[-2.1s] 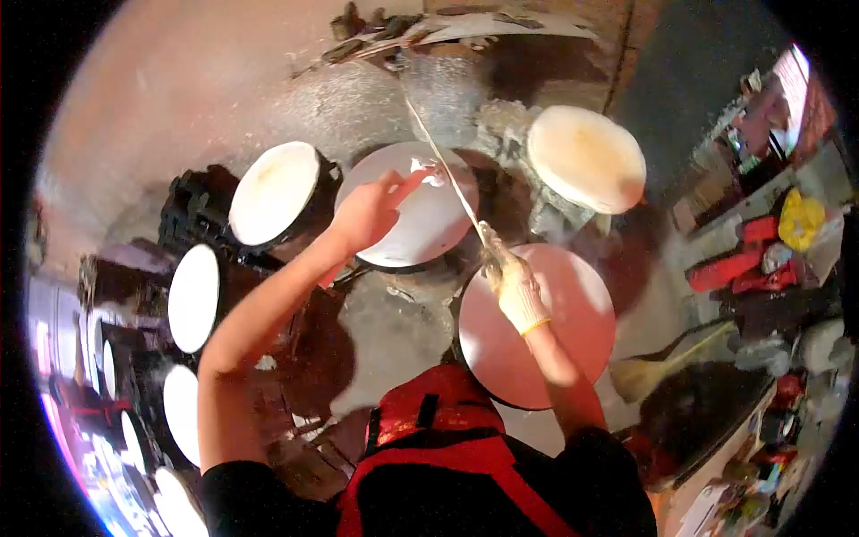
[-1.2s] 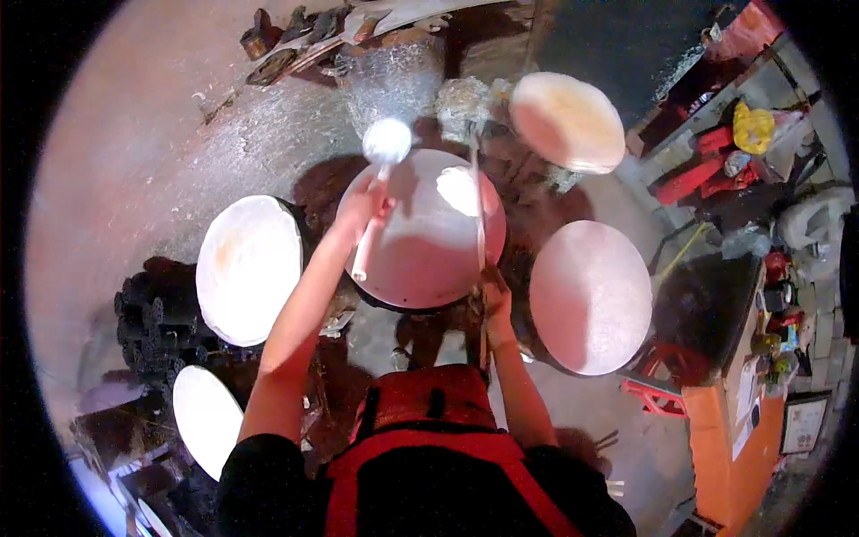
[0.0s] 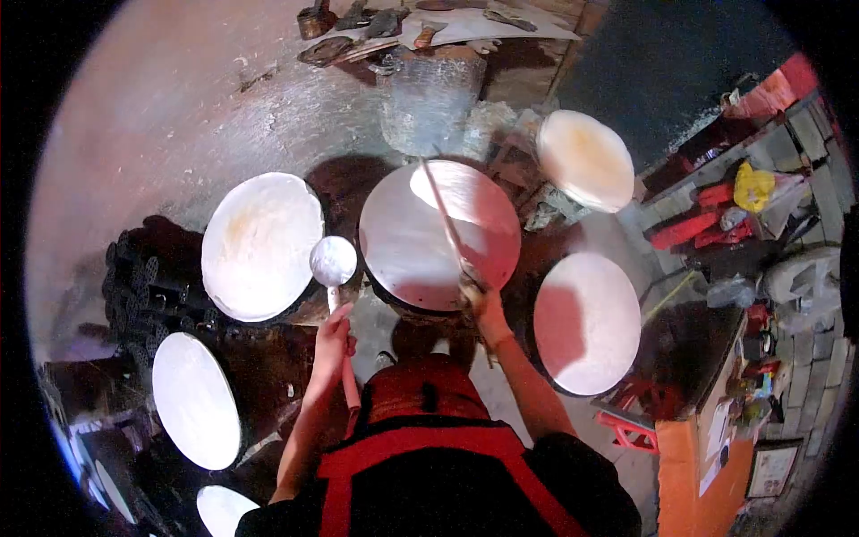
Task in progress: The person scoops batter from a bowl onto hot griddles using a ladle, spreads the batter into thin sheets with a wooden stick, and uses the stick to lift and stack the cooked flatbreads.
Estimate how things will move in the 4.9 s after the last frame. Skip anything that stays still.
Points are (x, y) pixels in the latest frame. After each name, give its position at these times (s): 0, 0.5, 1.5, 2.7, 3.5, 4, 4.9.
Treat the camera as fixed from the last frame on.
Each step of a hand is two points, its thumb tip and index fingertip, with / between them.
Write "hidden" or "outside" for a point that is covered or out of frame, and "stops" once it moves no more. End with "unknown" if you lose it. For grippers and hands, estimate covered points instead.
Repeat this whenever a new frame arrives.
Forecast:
metal ladle with white handle: (334, 302) (344, 367) (383, 403) (282, 457) (346, 429) (385, 405) (353, 415)
long flat wooden stick: (454, 242) (445, 241) (472, 285) (379, 286) (475, 304) (507, 273) (480, 309)
left hand: (348, 319)/(354, 307) (370, 372)/(369, 375) (393, 401)/(397, 401) (295, 457)/(297, 466) (354, 434)/(367, 435) (396, 408)/(404, 410) (350, 415)/(362, 412)
right hand: (466, 281)/(468, 267) (477, 287)/(471, 270) (527, 302)/(511, 294) (366, 320)/(366, 308) (484, 343)/(478, 338) (517, 304)/(511, 302) (484, 343)/(483, 329)

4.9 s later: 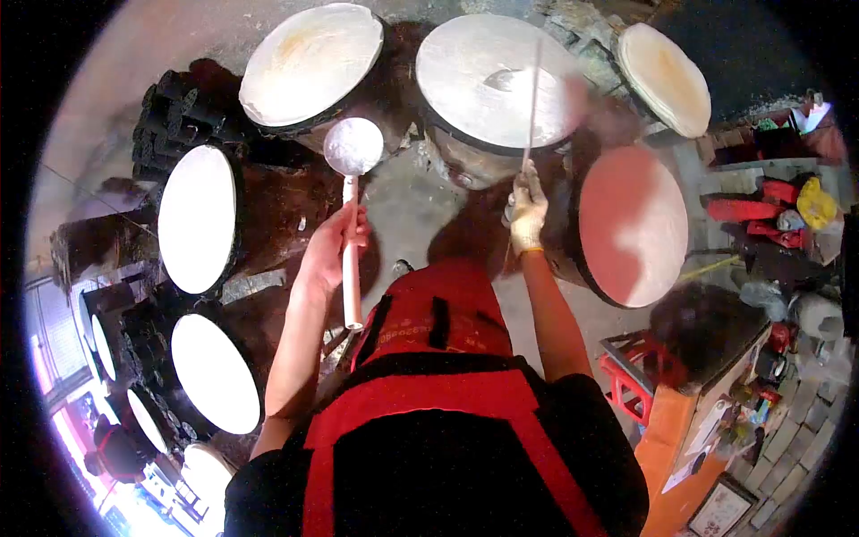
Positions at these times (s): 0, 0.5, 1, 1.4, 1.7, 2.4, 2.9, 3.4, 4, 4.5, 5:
metal ladle with white handle: (350, 208) (393, 167) (452, 116) (414, 135) (337, 224) (221, 222) (246, 174) (332, 174) (377, 306) (465, 490) (464, 492)
long flat wooden stick: (529, 141) (514, 146) (501, 168) (477, 152) (455, 148) (213, 117) hidden (733, 118) (708, 100) (386, 468) (440, 520)
round thin flatbread: (311, 64) (311, 64) (311, 64) (311, 64) (311, 64) (309, 61) outside (674, 55) (674, 79) stops
left hand: (347, 206)/(362, 209) (395, 168)/(402, 176) (467, 115)/(473, 118) (419, 132)/(423, 137) (337, 226)/(347, 224) (226, 222)/(231, 218) (250, 176)/(254, 173) (326, 177)/(336, 175) (373, 316)/(379, 305) (460, 493)/(460, 489) (472, 488)/(468, 487)
right hand: (524, 179)/(526, 166) (537, 206)/(535, 190) (508, 200)/(507, 185) (516, 202)/(514, 189) (501, 217)/(501, 196) (246, 112)/(250, 96) outside (707, 103)/(703, 104) (675, 104)/(674, 103) (415, 428)/(398, 433) (440, 497)/(432, 510)

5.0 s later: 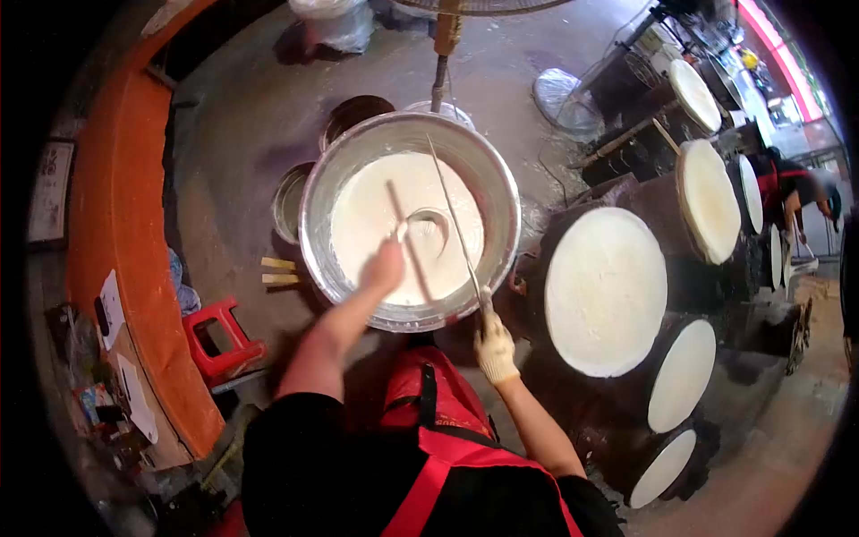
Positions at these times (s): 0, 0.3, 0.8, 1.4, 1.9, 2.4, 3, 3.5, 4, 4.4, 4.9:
metal ladle with white handle: (407, 239) (446, 242) (478, 269) (355, 317) hidden (566, 491) outside outside outside outside (651, 534)
long flat wooden stick: (460, 239) (468, 265) (526, 278) (541, 333) (609, 423) (576, 499) outside outside outside outside outside
left hand: (399, 256)/(403, 247) (449, 243)/(448, 247) (464, 257)/(490, 264) (346, 309)/(366, 309) unknown
right hand: (481, 326)/(489, 295) (487, 343)/(493, 307) (543, 385)/(566, 361) (522, 415)/(559, 419) (550, 464)/(583, 457) (510, 526)/(528, 521) outside outside outside outside outside

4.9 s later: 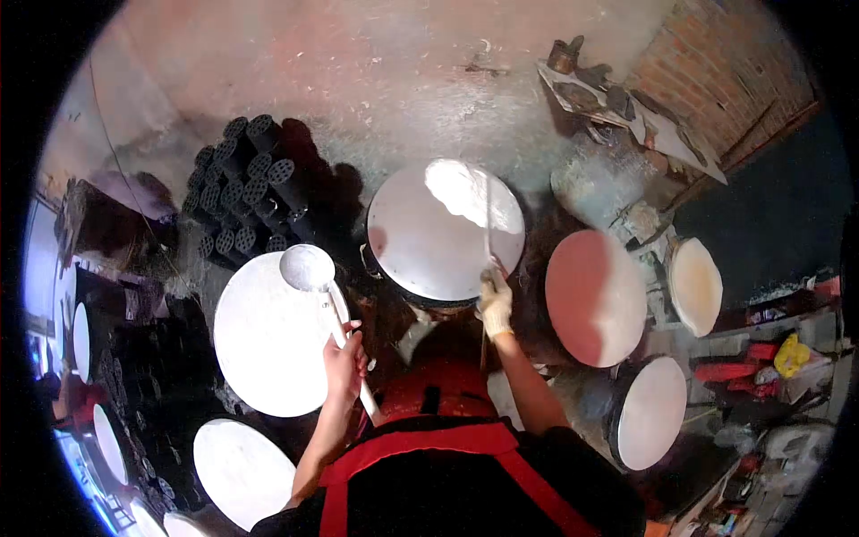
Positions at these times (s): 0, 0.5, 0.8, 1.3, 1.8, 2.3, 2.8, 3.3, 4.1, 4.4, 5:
metal ladle with white handle: (333, 320) (345, 340) (366, 353) (387, 374) (408, 381) (385, 388) (331, 488) (342, 474) (365, 467) (390, 444) (445, 400)
long flat wooden stick: (489, 255) (492, 235) (465, 231) (467, 220) (476, 251) (515, 306) (373, 256) (467, 298) (468, 304) (498, 300) (534, 279)
left hand: (359, 334)/(359, 325) (375, 345)/(372, 338) (395, 352)/(388, 345) (419, 368)/(407, 363) (442, 378)/(427, 372) (415, 401)/(406, 388) (366, 491)/(355, 480) (379, 486)/(368, 473) (402, 478)/(393, 465) (424, 449)/(419, 443) (466, 409)/(465, 404)
right hand: (489, 267)/(491, 257) (507, 272)/(501, 256) (500, 261)/(490, 247) (519, 238)/(502, 225) (531, 267)/(514, 257) (563, 346)/(552, 338) (374, 272)/(371, 268) (459, 310)/(457, 302) (461, 317)/(455, 317) (513, 321)/(505, 321) (523, 295)/(521, 279)

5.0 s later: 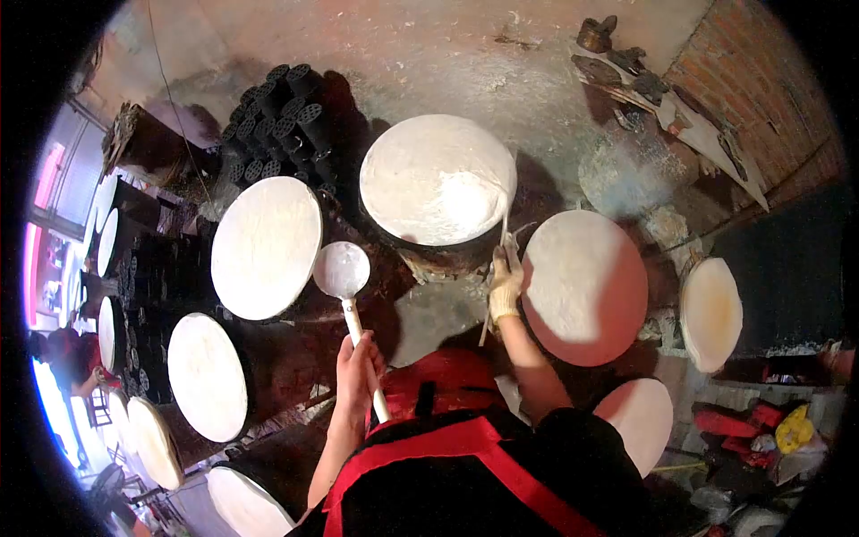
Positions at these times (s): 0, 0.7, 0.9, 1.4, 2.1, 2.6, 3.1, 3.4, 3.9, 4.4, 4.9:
metal ladle with white handle: (352, 320) (406, 247) (426, 244) (364, 311) (294, 387) (272, 449) (315, 519) outside outside outside (221, 536)
long flat wooden stick: (503, 239) (495, 243) (452, 262) (436, 279) (410, 261) (254, 326) (262, 454) (302, 529) (130, 472) (129, 380) (139, 382)
round thin flatbread: (250, 503) (250, 503) (250, 503) (250, 503) (250, 503) (250, 503) (250, 503) (249, 519) (177, 495) (151, 433) (157, 427)
left hand: (369, 335)/(373, 332) (412, 249)/(414, 257) (429, 240)/(434, 244) (373, 312)/(373, 316) (296, 388)/(302, 388) (275, 446)/(279, 449) (314, 515)/(315, 512) outside outside outside outside/(222, 532)
right hand: (486, 253)/(490, 236) (493, 283)/(497, 266) (466, 296)/(462, 286) (468, 318)/(460, 305) (452, 310)/(448, 283) (299, 343)/(298, 333) (265, 440)/(260, 438) (288, 503)/(281, 500) (140, 486)/(140, 482) (139, 396)/(144, 391) (153, 394)/(156, 394)

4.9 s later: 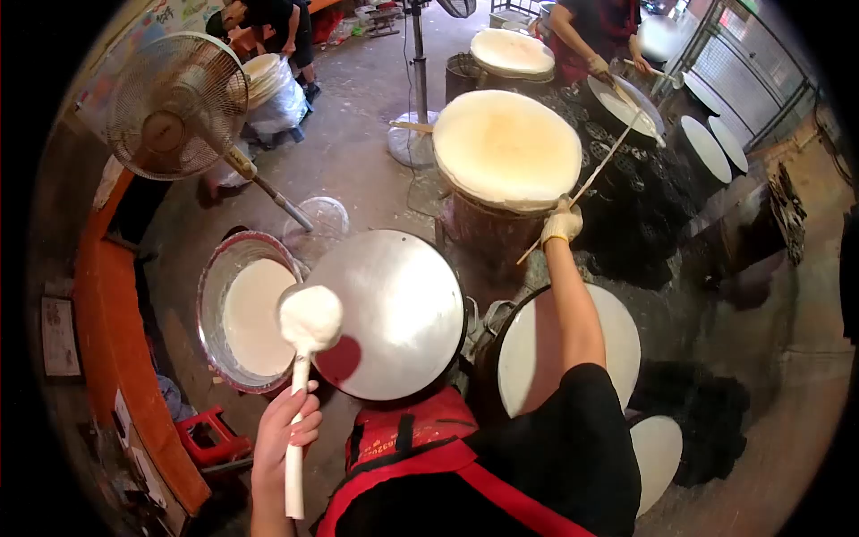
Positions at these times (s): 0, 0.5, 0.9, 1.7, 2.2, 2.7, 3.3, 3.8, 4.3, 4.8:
metal ladle with white handle: (301, 379) (388, 307) (319, 299) (233, 385) (258, 413) (289, 460) (285, 488) (265, 455) (227, 444) (218, 460)
long flat wooden stick: (588, 183) (455, 359) (393, 371) (387, 364) (376, 359) (373, 367) (393, 327) (392, 360) (300, 375) (304, 382)
left hand: (299, 393)/(312, 388) (371, 325)/(373, 316) (306, 297)/(311, 297) (244, 388)/(245, 392) (268, 414)/(269, 404) (300, 451)/(298, 446) (296, 477)/(294, 473) (281, 452)/(282, 442) (239, 450)/(241, 438) (230, 465)/(230, 454)
right hand: (563, 199)/(560, 202) (431, 417)/(445, 405) (380, 395)/(397, 381) (380, 390)/(393, 373) (390, 382)/(394, 363) (418, 392)/(405, 371) (435, 349)/(422, 334) (439, 411)/(434, 393) (298, 402)/(301, 390) (303, 395)/(300, 394)

